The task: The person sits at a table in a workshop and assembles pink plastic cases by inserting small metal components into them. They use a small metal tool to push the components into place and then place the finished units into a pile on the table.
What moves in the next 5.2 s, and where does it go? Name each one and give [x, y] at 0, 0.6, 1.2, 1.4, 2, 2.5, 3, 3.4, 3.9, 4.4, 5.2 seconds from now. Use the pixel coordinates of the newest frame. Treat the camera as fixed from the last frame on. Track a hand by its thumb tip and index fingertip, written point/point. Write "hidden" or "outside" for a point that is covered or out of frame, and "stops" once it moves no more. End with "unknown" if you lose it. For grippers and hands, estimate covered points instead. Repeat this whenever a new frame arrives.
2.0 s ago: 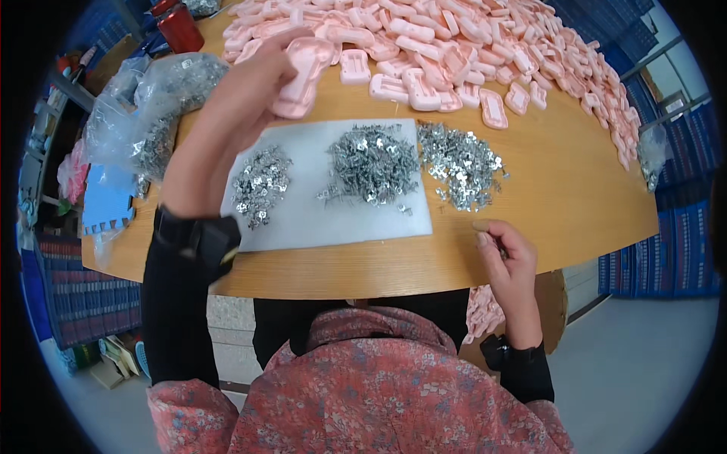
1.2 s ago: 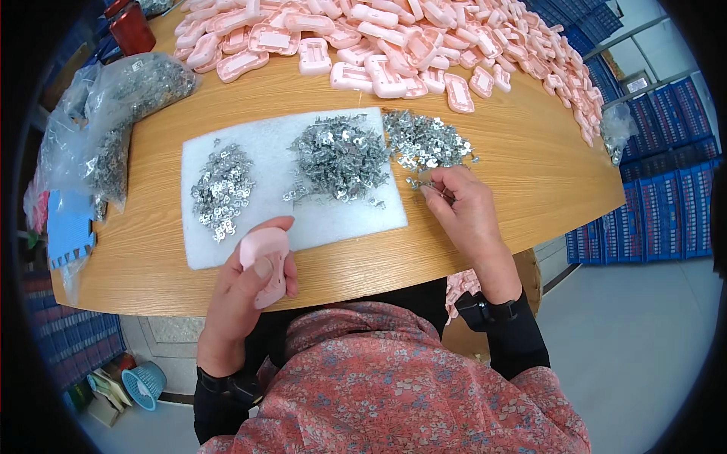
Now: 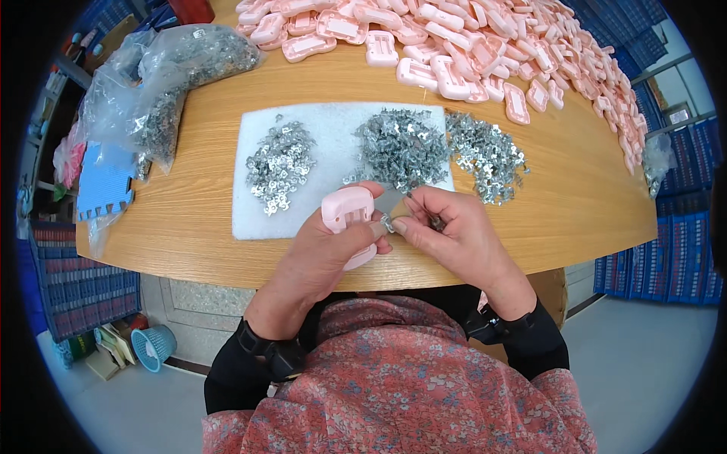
pink plastic case: [350, 225] [343, 233] [368, 209] [375, 236] [377, 233] [381, 230] [388, 236] [384, 231] [384, 232] [387, 232] [355, 227]
small screwdriver: [432, 218] [434, 207] [432, 203] [435, 240] [426, 213] [420, 212] [429, 212] [414, 204] [405, 222] [419, 216] [437, 201]
small metal contact plate: [387, 224] [397, 212] [403, 231] [404, 256] [397, 215] [392, 207] [391, 209] [391, 210] [389, 210] [396, 211] hidden
left hand: [380, 224]/[380, 192] [306, 175]/[380, 189] [326, 186]/[369, 166] [367, 198]/[392, 192] [368, 198]/[398, 192] [370, 198]/[396, 192] [382, 206]/[399, 192] [369, 199]/[396, 191] [372, 201]/[397, 194] [377, 203]/[399, 193] [360, 198]/[387, 193]
right hand: [400, 226]/[411, 224] [408, 216]/[410, 217] [409, 234]/[401, 232] [414, 257]/[407, 246] [410, 218]/[417, 212] [409, 216]/[413, 203] [404, 215]/[407, 200] [421, 216]/[419, 204] [426, 234]/[411, 217] [436, 232]/[429, 209] [427, 217]/[420, 203]

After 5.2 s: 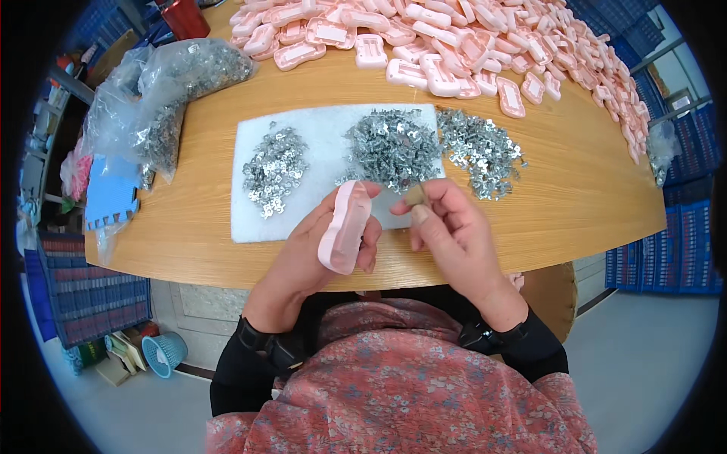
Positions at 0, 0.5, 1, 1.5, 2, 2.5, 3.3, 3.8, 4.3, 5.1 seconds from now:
pink plastic case: [345, 227] [347, 218] [362, 271] [269, 288] [282, 236] [300, 225] [324, 237] [325, 232] [334, 243] [331, 242]
small screwdriver: [425, 197] [368, 198] [317, 199] [275, 200] [317, 184] [356, 186] [349, 187] [348, 213] [363, 200] [372, 189]
small metal contact tab: hidden hidden hidden hidden [291, 220] [327, 213] [326, 211] [330, 208] hidden hidden
left hand: [348, 198]/[377, 192] [349, 203]/[366, 181] [346, 224]/[378, 210] [260, 289]/[293, 250] [286, 221]/[298, 189] [319, 217]/[317, 179] [289, 193]/[343, 195] [290, 189]/[339, 184] [303, 195]/[347, 185] [305, 194]/[351, 187]
right hand: [416, 214]/[409, 200] [364, 267]/[371, 232] [389, 268]/[384, 241] [284, 214]/[282, 195] [299, 217]/[303, 201] [335, 214]/[341, 198] [339, 207]/[343, 196] [349, 221]/[343, 204] [346, 216]/[348, 212] [350, 211]/[344, 201]

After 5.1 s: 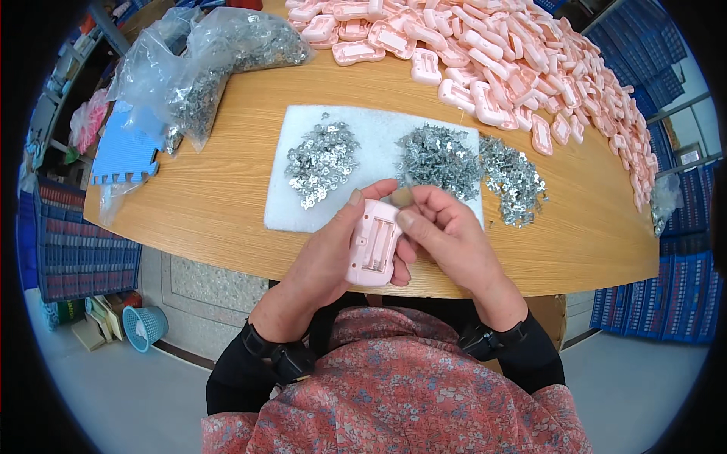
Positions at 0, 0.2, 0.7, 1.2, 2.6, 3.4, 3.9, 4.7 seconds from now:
pink plastic case: [374, 243] [390, 242] [378, 241] [340, 233] [365, 257] [399, 229] [299, 219] [290, 225]
small screwdriver: [425, 199] [428, 197] [432, 193] [407, 212] [420, 209] [446, 232] [435, 194] [355, 162]
left hand: [360, 191]/[399, 193] [371, 205]/[383, 192] [377, 225]/[389, 207] [339, 192]/[377, 200] [374, 222]/[404, 230] [390, 218]/[389, 191] [298, 210]/[322, 176] [306, 221]/[323, 195]
right hand: [402, 216]/[394, 205] [410, 211]/[406, 193] [418, 207]/[413, 195] [397, 224]/[389, 208] [397, 225]/[406, 216] [414, 261]/[426, 226] [416, 207]/[424, 189] [363, 174]/[360, 160]

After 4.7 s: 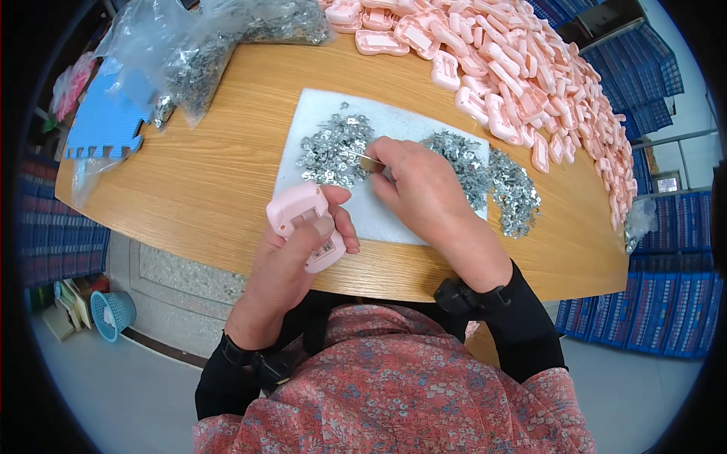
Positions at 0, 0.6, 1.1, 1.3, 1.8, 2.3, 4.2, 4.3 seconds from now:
pink plastic case: [306, 226] [310, 229] [339, 204] [354, 198] [374, 232] [370, 238] [392, 203] [393, 204]
small screwdriver: [373, 160] [371, 177] [423, 161] [425, 170] [465, 181] [469, 193] [462, 190] [463, 190]
small metal contact tab: hidden hidden [384, 194] [396, 209] [420, 212] [433, 208] hidden hidden
left hand: [326, 223]/[344, 194] [333, 226]/[347, 196] [376, 204]/[373, 173] [393, 214]/[389, 179] [346, 171]/[414, 195] [342, 180]/[403, 201] [425, 215]/[420, 177] [426, 216]/[422, 179]
right hand: [380, 174]/[378, 159] [383, 192]/[380, 177] [394, 192]/[399, 176] [405, 208]/[407, 188] [433, 210]/[446, 195] [440, 211]/[451, 198] [442, 216]/[441, 189] [444, 216]/[442, 189]

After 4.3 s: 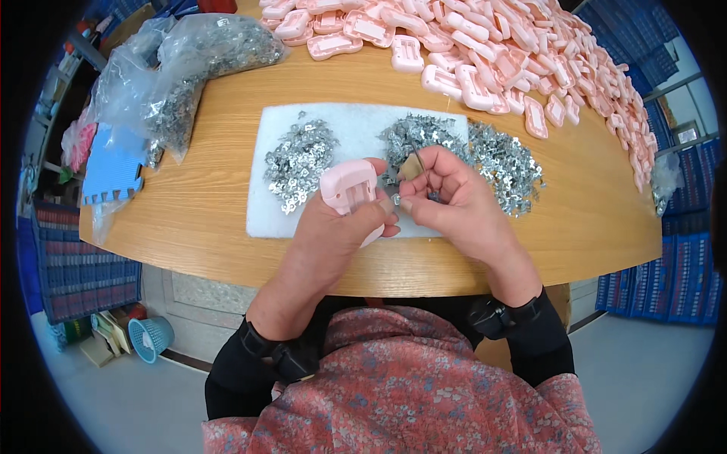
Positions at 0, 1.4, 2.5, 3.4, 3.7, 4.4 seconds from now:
pink plastic case: [352, 200] [375, 244] [389, 257] [383, 248] [384, 250] [392, 254]
small screwdriver: [425, 173] [393, 187] [409, 197] [426, 202] [400, 207] [392, 200]
small metal contact tab: [396, 200] [380, 215] hidden [389, 222] hidden hidden
left hand: [385, 207]/[382, 169] [355, 187]/[409, 220] [372, 198]/[419, 228] [361, 192]/[413, 229] [369, 192]/[418, 231] [379, 202]/[422, 231]
right hand: [406, 204]/[403, 176] [398, 215]/[400, 197] [394, 223]/[400, 214] [408, 216]/[408, 201] [404, 228]/[402, 210] [406, 230]/[405, 209]

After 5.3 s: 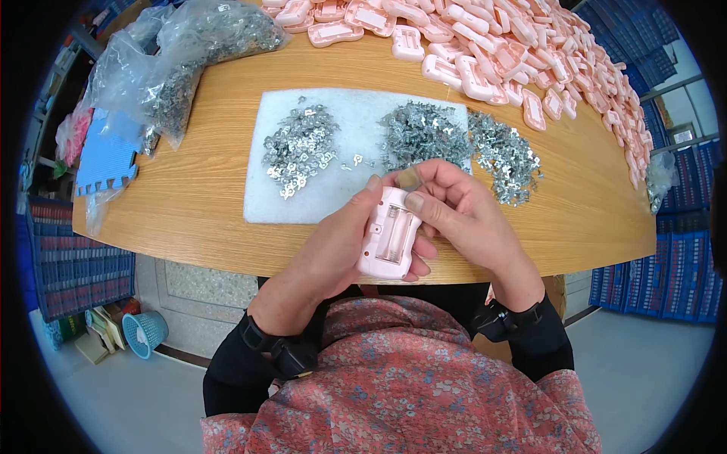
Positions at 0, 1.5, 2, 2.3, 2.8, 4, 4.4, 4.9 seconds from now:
pink plastic case: [390, 234] [349, 229] [492, 254] [552, 299] hidden hidden hidden hidden
pink plastic case: [441, 72] [441, 72] [441, 72] [441, 72] hidden [403, 256] [330, 242] [339, 198]
small screwdriver: [427, 187] hidden hidden hidden [582, 275] [445, 222] [365, 146] [377, 192]
left hand: [375, 177]/[417, 188] [354, 193]/[395, 205] [433, 217]/[446, 210] [434, 100]/[433, 102] [479, 85]/[469, 42] [425, 279]/[438, 244] [322, 219]/[357, 205] [357, 191]/[357, 160]
right hand: [411, 197]/[404, 185] [402, 199]/[396, 186] [518, 235]/[507, 225] [569, 295]/[565, 295] [575, 280]/[574, 274] [431, 248]/[423, 226] [384, 165]/[378, 145] [378, 199]/[372, 176]

